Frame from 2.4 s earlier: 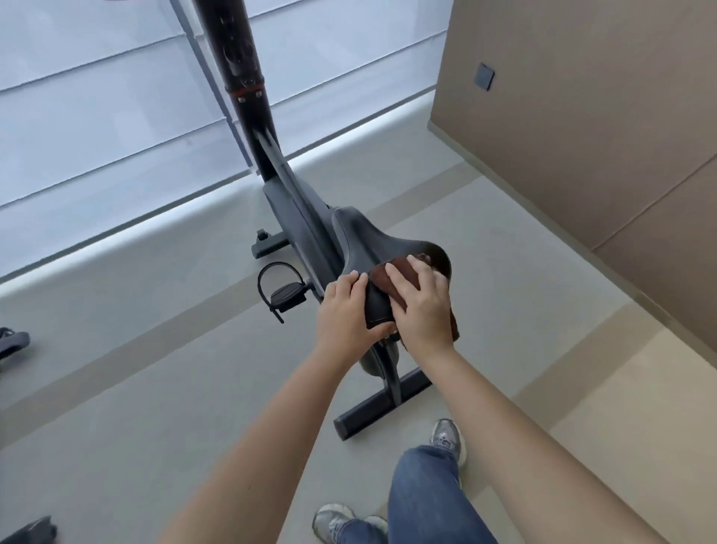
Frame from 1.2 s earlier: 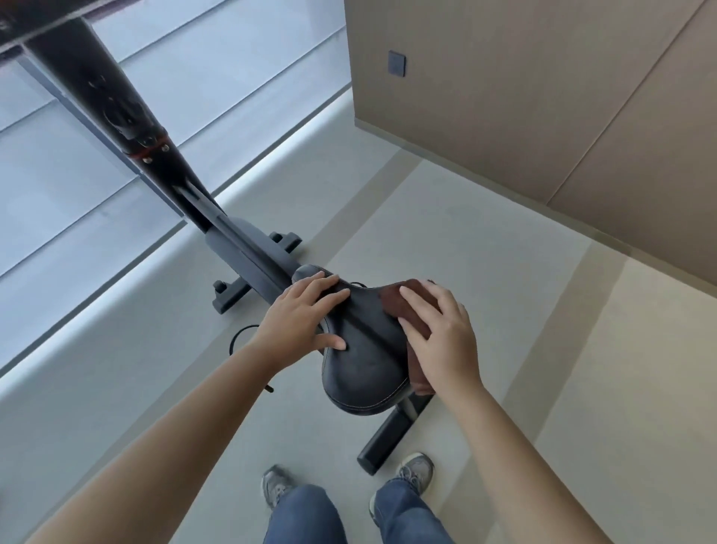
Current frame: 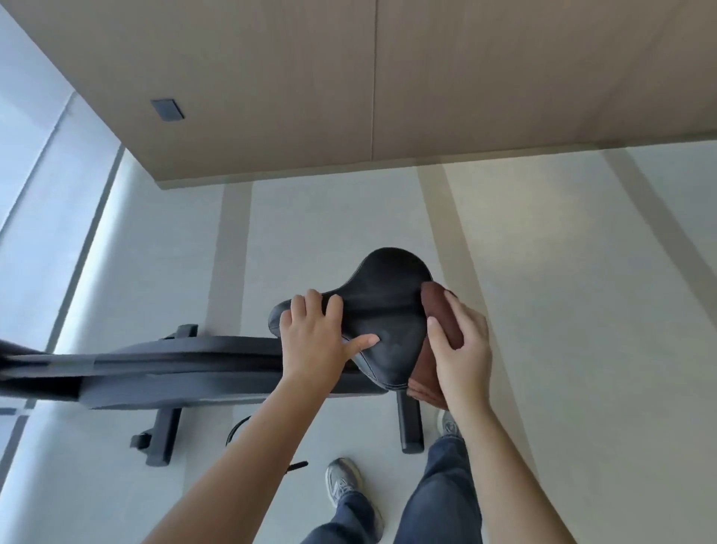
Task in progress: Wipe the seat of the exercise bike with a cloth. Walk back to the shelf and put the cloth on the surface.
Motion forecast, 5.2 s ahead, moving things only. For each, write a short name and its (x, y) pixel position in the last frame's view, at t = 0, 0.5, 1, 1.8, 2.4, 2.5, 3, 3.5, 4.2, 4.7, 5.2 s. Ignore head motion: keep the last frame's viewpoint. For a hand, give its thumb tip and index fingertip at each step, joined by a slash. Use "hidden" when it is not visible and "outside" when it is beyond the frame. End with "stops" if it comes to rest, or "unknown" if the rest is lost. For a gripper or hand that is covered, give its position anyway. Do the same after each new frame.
dark brown cloth: (435, 340) (414, 357) (398, 330) (408, 360) (559, 405) (603, 408) outside outside outside outside outside
left hand: (376, 336)/(328, 323) (361, 343)/(327, 312) (338, 337)/(322, 298) (344, 328)/(329, 302) (503, 345)/(504, 320) (544, 351)/(548, 325) outside outside outside outside outside
right hand: (431, 318)/(441, 288) (409, 347)/(424, 322) (391, 350)/(383, 322) (402, 394)/(385, 356) (545, 412)/(554, 367) (591, 408)/(602, 364) outside outside outside outside unknown

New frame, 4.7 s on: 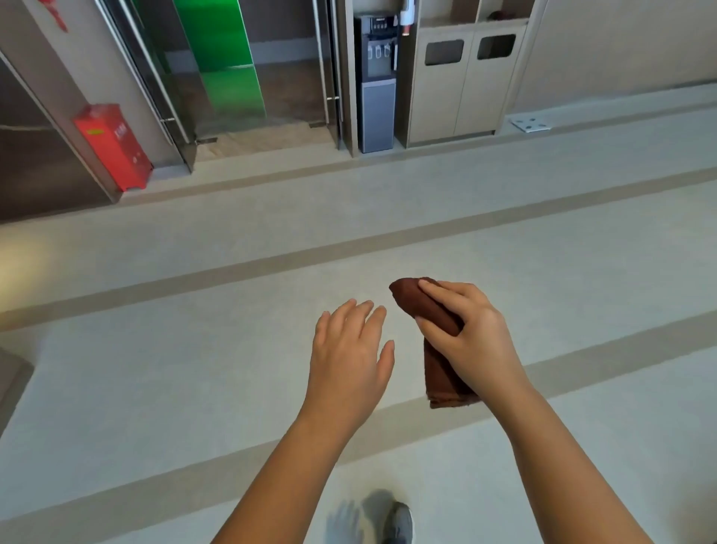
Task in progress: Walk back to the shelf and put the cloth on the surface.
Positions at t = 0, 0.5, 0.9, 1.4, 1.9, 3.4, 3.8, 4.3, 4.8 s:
dark brown cloth: (437, 340) (449, 211) (417, 125) (441, 89) (461, 54) (422, 4) outside outside outside
left hand: (388, 340)/(379, 308) (418, 203)/(410, 186) (394, 131)/(388, 120) (421, 92)/(421, 81) (445, 56)/(442, 52) (411, 10)/(408, 5) outside outside outside
right hand: (417, 316)/(416, 276) (437, 203)/(437, 181) (410, 121)/(410, 106) (435, 84)/(437, 73) (456, 52)/(457, 42) (418, 3)/outside outside outside outside

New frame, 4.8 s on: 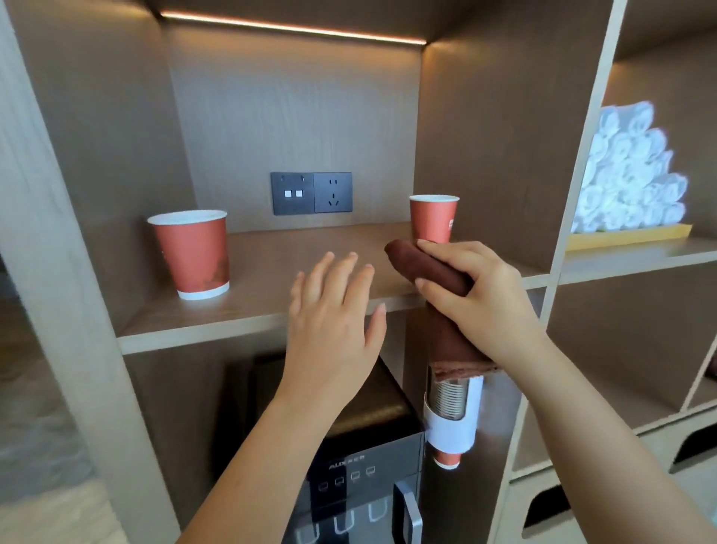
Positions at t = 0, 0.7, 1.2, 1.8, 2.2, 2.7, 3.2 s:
dark brown cloth: (445, 308) (370, 270) (369, 264) (437, 262) (464, 255) (454, 245) (477, 238)
left hand: (374, 307)/(364, 274) (337, 266)/(317, 243) (340, 275)/(324, 255) (409, 287)/(391, 259) (443, 281)/(422, 255) (448, 271)/(422, 252) (447, 275)/(422, 252)
right hand: (419, 281)/(414, 239) (333, 264)/(337, 234) (354, 268)/(352, 229) (434, 272)/(426, 237) (459, 259)/(454, 231) (451, 244)/(453, 224) (455, 271)/(447, 242)

